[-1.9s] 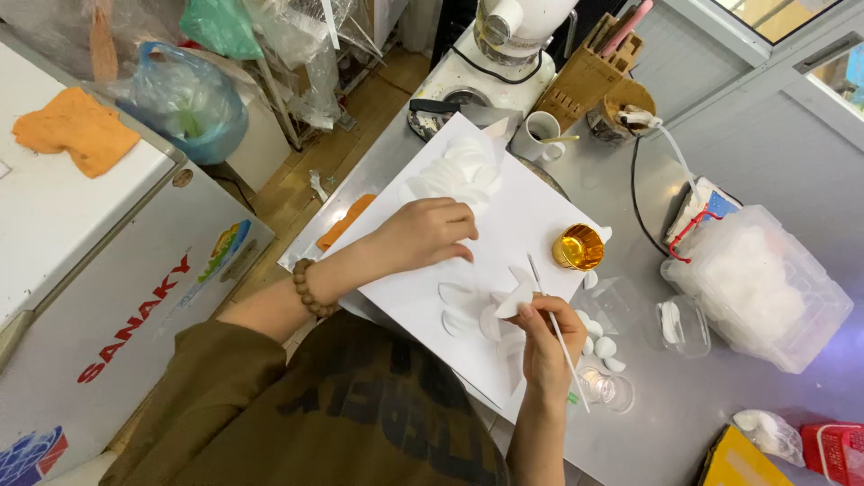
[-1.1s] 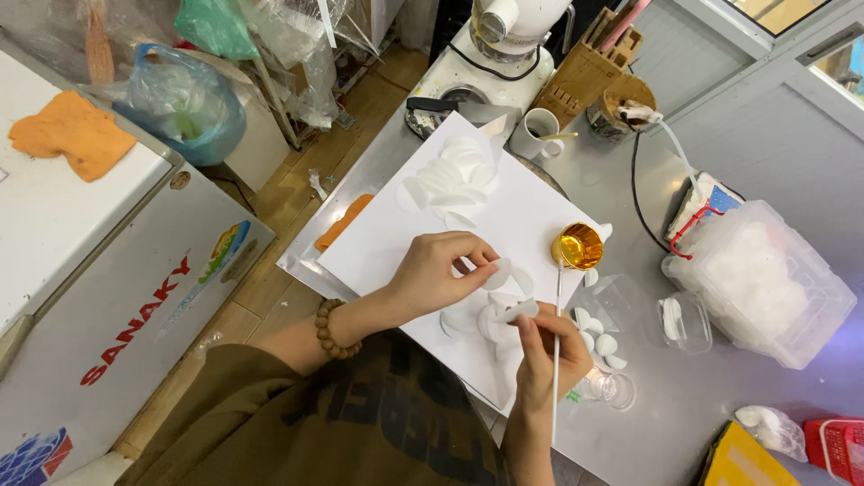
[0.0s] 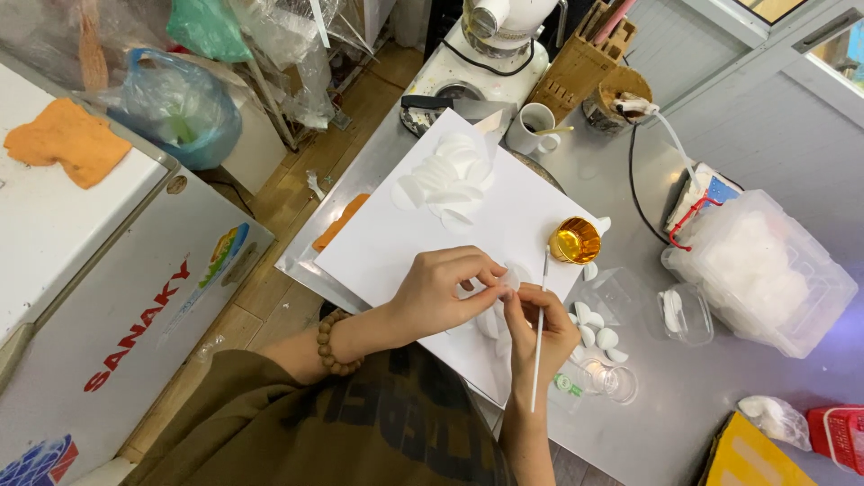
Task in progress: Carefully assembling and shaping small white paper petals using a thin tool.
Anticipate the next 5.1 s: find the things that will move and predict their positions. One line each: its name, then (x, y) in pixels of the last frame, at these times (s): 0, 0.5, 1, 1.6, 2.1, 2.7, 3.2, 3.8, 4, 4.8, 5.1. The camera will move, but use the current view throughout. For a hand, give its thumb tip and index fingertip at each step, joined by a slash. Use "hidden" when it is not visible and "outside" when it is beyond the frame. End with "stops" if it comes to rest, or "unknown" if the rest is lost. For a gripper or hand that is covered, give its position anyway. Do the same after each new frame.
thin white brush: (540, 328) (537, 339) (547, 338) (587, 334) (557, 347) (480, 280) (474, 270) (492, 271) (493, 275) (608, 251) (585, 293)
white paper petal: (508, 282) (504, 294) (508, 311) hidden hidden hidden hidden hidden hidden hidden hidden
white paper petal: hidden hidden hidden hidden (412, 191) (426, 220) (429, 220) (439, 224) (434, 231) (410, 197) (421, 201)
left hand: (502, 290)/(494, 283) (497, 296)/(500, 270) (495, 309)/(502, 285) (372, 220)/(364, 190) (405, 187)/(400, 178) (405, 210)/(413, 199) (423, 198)/(435, 193) (409, 233)/(420, 213) (404, 235)/(422, 202) (387, 196)/(421, 188) (402, 190)/(431, 192)
right hand: (510, 293)/(516, 294) (504, 309)/(510, 306) (526, 305)/(524, 309) (582, 294)/(570, 286) (546, 306)/(545, 297) (444, 240)/(451, 242) (455, 241)/(455, 230) (463, 240)/(484, 229) (457, 245)/(475, 233) (579, 235)/(587, 244) (540, 240)/(537, 242)

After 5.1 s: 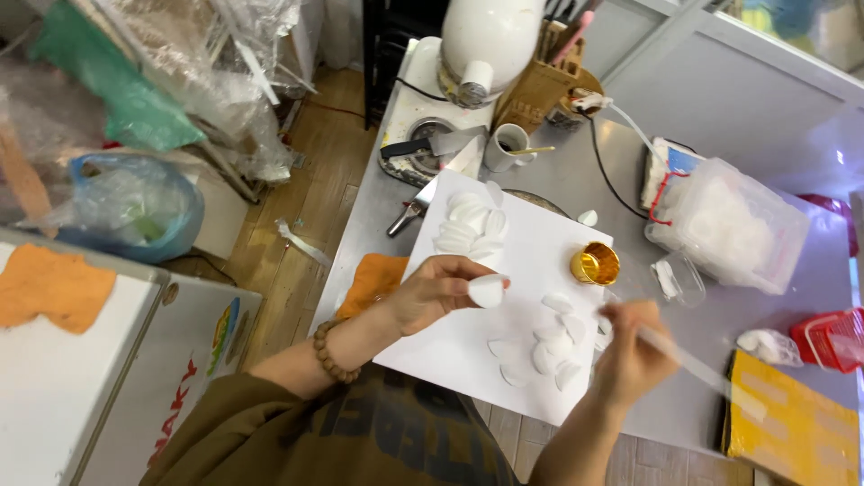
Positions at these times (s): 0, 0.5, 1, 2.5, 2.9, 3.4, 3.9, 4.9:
thin white brush: (682, 359) (576, 381) (638, 385) (587, 359) (573, 378) (572, 361) (565, 355) (552, 343)
white paper petal: (486, 290) (494, 318) (493, 312) (490, 328) (494, 328) (532, 332) (532, 316) (526, 300)
left hand: (467, 287)/(489, 276) (475, 307)/(502, 300) (478, 314)/(497, 291) (477, 345)/(522, 290) (481, 346)/(525, 291) (514, 349)/(549, 285) (505, 283)/(494, 278) (516, 310)/(514, 305)
right hand: (620, 311)/(611, 307) (518, 348)/(520, 328) (576, 319)/(568, 313) (557, 337)/(541, 326) (538, 360)/(526, 354) (544, 335)/(544, 333) (539, 327)/(542, 325) (523, 313)/(526, 311)

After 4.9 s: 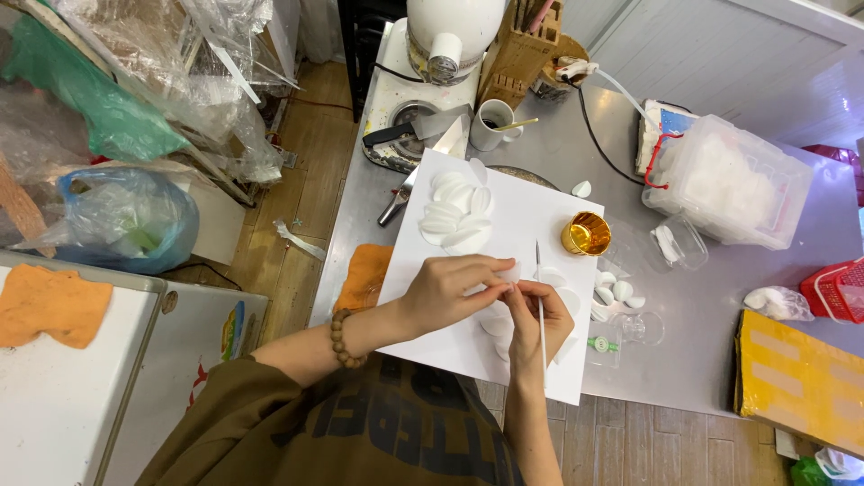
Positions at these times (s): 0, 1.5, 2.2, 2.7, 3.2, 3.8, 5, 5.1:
thin white brush: (541, 316) (548, 319) (546, 322) (538, 313) (544, 313) (562, 321) (547, 317) (549, 317)
white paper petal: (510, 275) (505, 286) (511, 283) (496, 287) (505, 296) hidden hidden hidden
left hand: (499, 286)/(497, 281) (493, 279)/(494, 275) (491, 282)/(500, 269) (487, 289)/(495, 269) (491, 299)/(496, 272) (464, 246)/(464, 232) (485, 281)/(486, 272) (485, 279)/(480, 272)
right hand: (511, 289)/(513, 287) (512, 295)/(518, 292) (514, 291)/(519, 292) (502, 297)/(513, 295) (513, 290)/(513, 292) (543, 291)/(545, 283) (514, 289)/(516, 282) (516, 290)/(517, 283)

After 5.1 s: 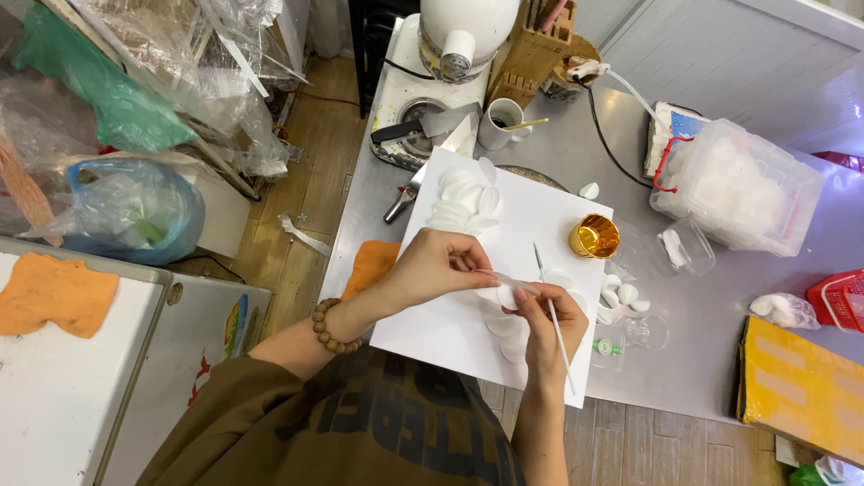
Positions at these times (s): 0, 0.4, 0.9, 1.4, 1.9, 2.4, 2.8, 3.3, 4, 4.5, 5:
thin white brush: (555, 319) (559, 318) (543, 320) (571, 337) (568, 391) (527, 344) (540, 339) (631, 357) (637, 368) (606, 225) (671, 368)
white paper petal: (501, 292) (504, 290) (499, 295) (524, 303) (512, 349) (495, 332) (527, 353) (593, 359) (607, 367) (520, 321) (539, 310)
left hand: (491, 280)/(486, 273) (490, 272)/(489, 269) (483, 282)/(489, 271) (467, 320)/(485, 274) (470, 296)/(475, 286) (483, 331)/(495, 313) (509, 338)/(514, 338) (600, 416)/(609, 388) (610, 417)/(615, 377) (506, 334)/(509, 304) (518, 315)/(520, 300)
right hand: (522, 291)/(523, 284) (526, 293)/(530, 295) (513, 297)/(515, 293) (542, 302)/(545, 302) (536, 352)/(539, 349) (493, 328)/(506, 330) (571, 343)/(539, 344) (593, 351)/(605, 340) (612, 390)/(604, 350) (588, 221)/(593, 223) (651, 377)/(607, 339)

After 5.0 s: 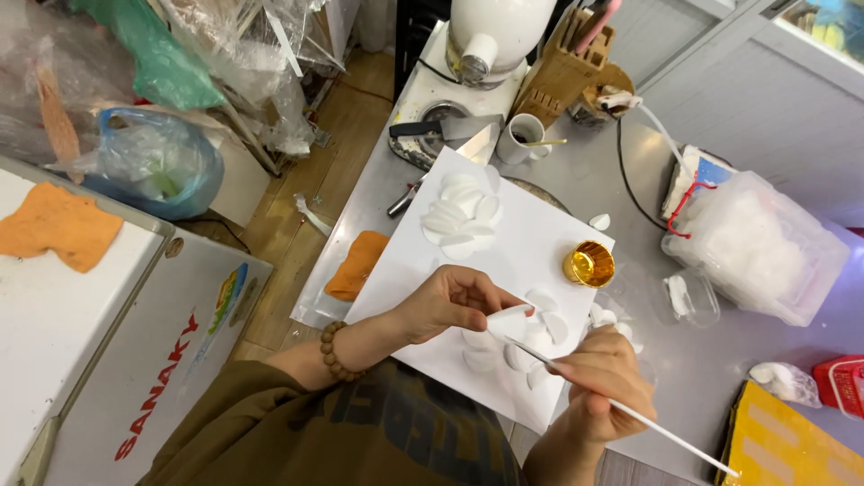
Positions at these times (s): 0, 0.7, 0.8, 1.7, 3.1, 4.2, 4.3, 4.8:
thin white brush: (621, 406) (631, 412) (626, 417) (600, 392) (570, 363) (544, 373) (541, 371) (538, 369)
left hand: (485, 323)/(494, 309) (488, 337)/(506, 322) (492, 336)/(506, 320) (480, 348)/(542, 282) (490, 361)/(530, 281) (495, 302)/(482, 307) (496, 306)/(482, 310) (497, 311)/(485, 316)
right hand: (595, 410)/(566, 365) (585, 385)/(564, 355) (578, 381)/(567, 352) (561, 369)/(541, 344) (537, 334)/(539, 330) (512, 336)/(515, 330) (508, 332)/(513, 329) (506, 328)/(510, 326)

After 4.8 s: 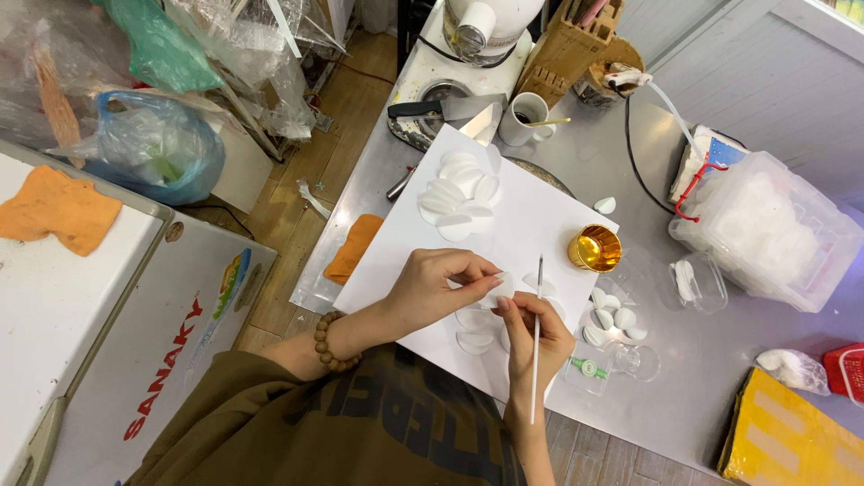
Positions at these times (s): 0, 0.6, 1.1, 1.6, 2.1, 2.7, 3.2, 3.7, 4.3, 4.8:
thin white brush: (536, 340) (537, 343) (550, 339) (557, 336) (546, 355) (552, 360) (546, 359) (531, 355) (545, 336) (532, 332)
white paper petal: (497, 293) (503, 296) (507, 307) (514, 319) (512, 334) (508, 333) (505, 333) (497, 315) hidden hidden
left hand: (494, 281)/(481, 287) (497, 290)/(501, 274) (497, 313)/(496, 300) (501, 316)/(503, 305) (489, 367)/(529, 307) (493, 357)/(521, 307) (489, 362)/(522, 323) (490, 323)/(486, 299) (440, 240)/(454, 209) (451, 261)/(451, 237)
right hand: (503, 301)/(508, 299) (507, 303)/(515, 305) (502, 317)/(522, 298) (533, 322)/(530, 302) (528, 367)/(507, 317) (522, 354)/(511, 313) (512, 350)/(500, 311) (494, 320)/(497, 313) (516, 298)/(527, 286) (505, 296)/(513, 288)

